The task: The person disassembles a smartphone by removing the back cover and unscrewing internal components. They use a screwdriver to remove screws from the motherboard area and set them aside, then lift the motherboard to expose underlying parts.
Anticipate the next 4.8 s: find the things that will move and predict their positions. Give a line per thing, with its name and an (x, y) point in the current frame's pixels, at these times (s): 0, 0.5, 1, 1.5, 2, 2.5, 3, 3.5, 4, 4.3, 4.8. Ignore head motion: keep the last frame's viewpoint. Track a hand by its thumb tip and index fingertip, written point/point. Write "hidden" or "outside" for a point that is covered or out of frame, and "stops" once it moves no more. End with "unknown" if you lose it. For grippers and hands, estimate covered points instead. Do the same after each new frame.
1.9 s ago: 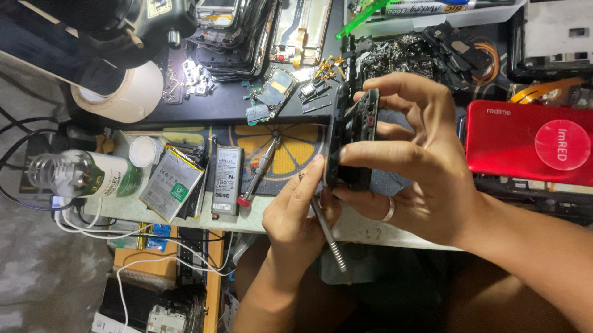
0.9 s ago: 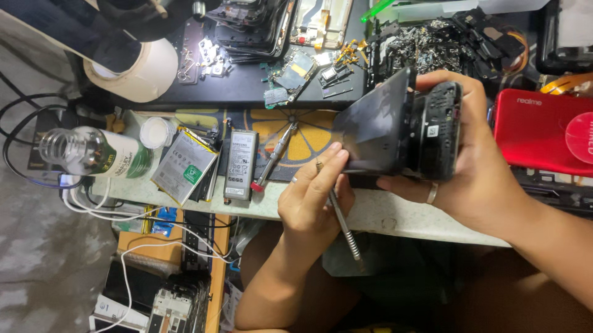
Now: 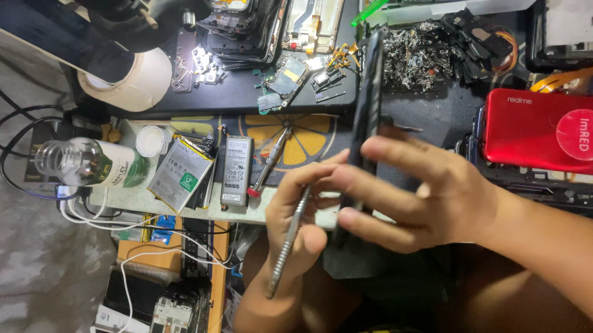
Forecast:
black phone back cover: (361, 116) (350, 131) (328, 113) (324, 109) (257, 98) (258, 99) (264, 100) (271, 100) (296, 96) (345, 98) (258, 111)
smartphone body with exposed inner frame: (372, 111) (368, 121) (362, 120) (356, 124) (348, 94) (349, 98) (350, 99) (349, 102) (356, 102) (390, 106) (276, 111)
metal pry knife with ribbed handle: (290, 237) (293, 223) (308, 205) (306, 202) (249, 207) (239, 214) (240, 213) (249, 203) (273, 191) (310, 198) (261, 210)
left hand: (318, 243)/(328, 166) (332, 243)/(339, 155) (354, 184)/(299, 144) (359, 189)/(301, 143) (282, 180)/(277, 126) (261, 172)/(274, 111) (256, 171)/(275, 115) (274, 173)/(285, 119) (315, 182)/(292, 125) (350, 182)/(297, 136) (302, 204)/(272, 131)
right hand: (367, 197)/(345, 210) (348, 219)/(323, 247) (357, 182)/(346, 135) (353, 176)/(349, 140) (371, 132)/(365, 111) (375, 127)/(364, 109) (375, 126)/(364, 111) (370, 132)/(363, 114) (363, 154)/(371, 123) (360, 167)/(379, 139) (429, 129)/(422, 137)

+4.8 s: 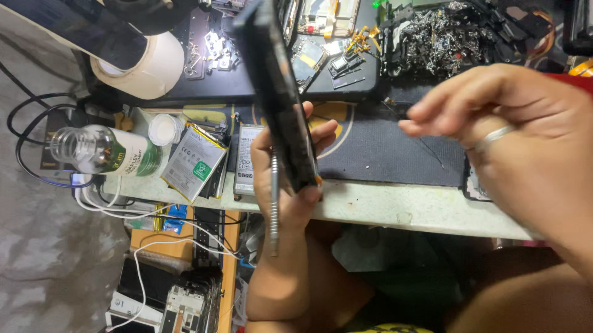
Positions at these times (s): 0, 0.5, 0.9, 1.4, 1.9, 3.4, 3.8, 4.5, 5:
black phone back cover: (273, 97) (235, 110) (264, 108) (353, 118) (390, 139) (382, 171) (372, 173) (391, 143) (397, 125)
smartphone body with exposed inner frame: (292, 97) (263, 96) (286, 98) (382, 128) hidden hidden (377, 166) stops
metal pry knife with ribbed handle: (274, 199) (263, 214) (273, 206) (295, 201) (304, 216) (340, 195) (274, 219) (235, 255) (311, 210)
left hand: (318, 193)/(286, 119) (303, 213)/(267, 120) (315, 207)/(282, 130) (346, 214)/(313, 143) (352, 206)/(321, 149) (337, 208)/(355, 165) (309, 182)/(293, 176) (228, 225)/(246, 175) (364, 190)/(324, 156)
right hand: (454, 117)/(447, 124) (425, 160)/(401, 141) (423, 147)/(407, 139) (391, 178)/(404, 166) (423, 184)/(460, 75) (423, 213)/(373, 134) (425, 203)/(393, 150) (443, 135)/(433, 73) (449, 117)/(450, 57)

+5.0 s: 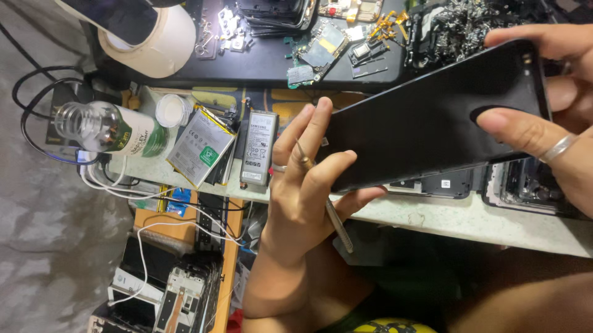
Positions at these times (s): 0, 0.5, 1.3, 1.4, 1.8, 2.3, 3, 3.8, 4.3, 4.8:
black phone back cover: (431, 118) (214, 119) (213, 100) (212, 98) (212, 107) stops
smartphone body with exposed inner frame: (422, 187) (422, 187) (422, 187) (422, 187) (422, 187) (422, 187) (410, 157) stops
metal pry knife with ribbed handle: (329, 205) (215, 192) (221, 168) (221, 165) (230, 200) (308, 225) (354, 189) (352, 185) stops
left hand: (387, 187)/(348, 148) (236, 154)/(190, 157) (238, 137)/(189, 140) (239, 134)/(189, 139) (254, 151)/(189, 151) (339, 174)/(343, 172) (393, 190)/(368, 154) (392, 189)/(363, 154) stops
right hand: (488, 112)/(498, 43) (457, 140)/(468, 75) (424, 170)/(416, 120) (432, 164)/(429, 113) (458, 158)/(470, 104) (398, 249)/(399, 202) (434, 228)/(439, 172) (475, 182)/(460, 121) (472, 196)/(423, 146) (460, 197)/(430, 148)

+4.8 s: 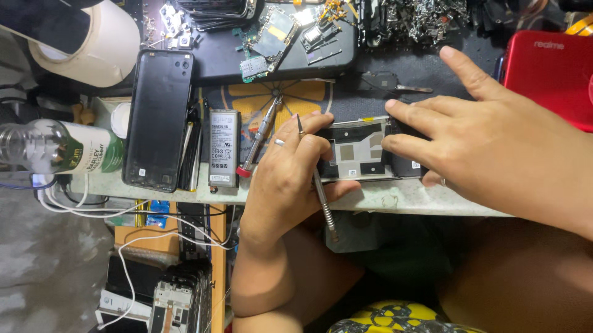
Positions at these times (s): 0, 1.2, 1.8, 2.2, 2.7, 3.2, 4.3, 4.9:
right hand: (429, 181)/(394, 135) (437, 185)/(407, 134) (434, 183)/(407, 131) (438, 182)/(402, 131) (436, 182)/(394, 140) (435, 181)/(393, 144) (435, 184)/(396, 142) (428, 184)/(397, 131)

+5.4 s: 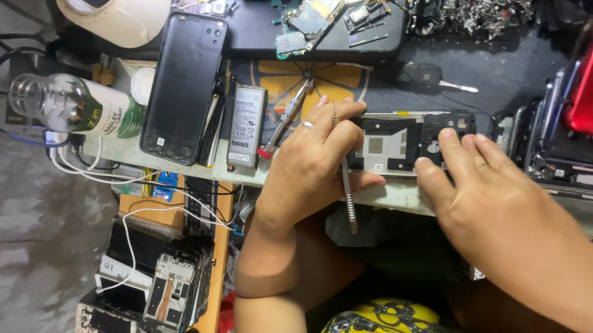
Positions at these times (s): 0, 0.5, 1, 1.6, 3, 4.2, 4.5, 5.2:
metal pry knife with ribbed handle: (346, 176) (336, 186) (215, 191) (201, 134) (291, 102) hidden hidden hidden
silver screwdriver with red cap: (286, 118) (286, 118) (286, 118) (286, 118) (305, 113) (423, 16) (428, 17) (425, 23)
left hand: (385, 178)/(352, 143) (380, 182)/(362, 135) (243, 175)/(276, 113) (262, 129)/(254, 150) (313, 133)/(296, 129) (398, 25)/(397, 13) (398, 26)/(396, 17) (401, 30)/(400, 18)
right hand: (449, 198)/(431, 155) (399, 186)/(395, 138) (395, 189)/(398, 129) (392, 185)/(397, 127) (400, 185)/(396, 127) (482, 8)/outside (494, 8)/outside outside

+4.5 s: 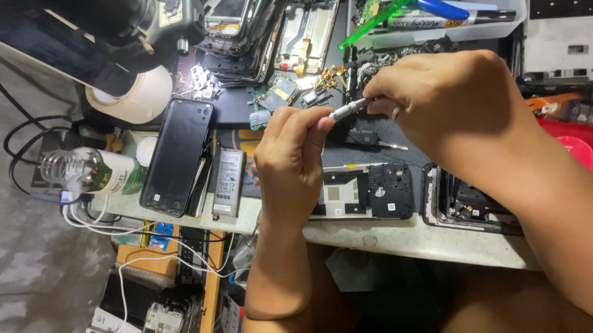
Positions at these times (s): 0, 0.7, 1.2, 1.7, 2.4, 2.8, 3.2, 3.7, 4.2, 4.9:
silver screwdriver with red cap: (339, 113) (338, 116) (331, 112) (330, 109) (329, 113) (330, 113) (334, 112) (335, 112) (341, 109) (350, 99)
left hand: (327, 116)/(324, 111) (329, 118)/(326, 112) (322, 114)/(320, 112) (320, 113)/(316, 109) (322, 115)/(320, 112) (323, 114)/(319, 113) (328, 116)/(324, 113) (328, 114)/(324, 113) (336, 120)/(329, 107) (343, 124)/(336, 105)
right hand: (384, 104)/(379, 98) (401, 93)/(376, 92) (379, 94)/(373, 81) (421, 61)/(399, 54) (384, 93)/(373, 90) (385, 90)/(376, 91) (396, 91)/(377, 88) (394, 88)/(382, 84) (380, 83)/(380, 71) (384, 58)/(392, 55)

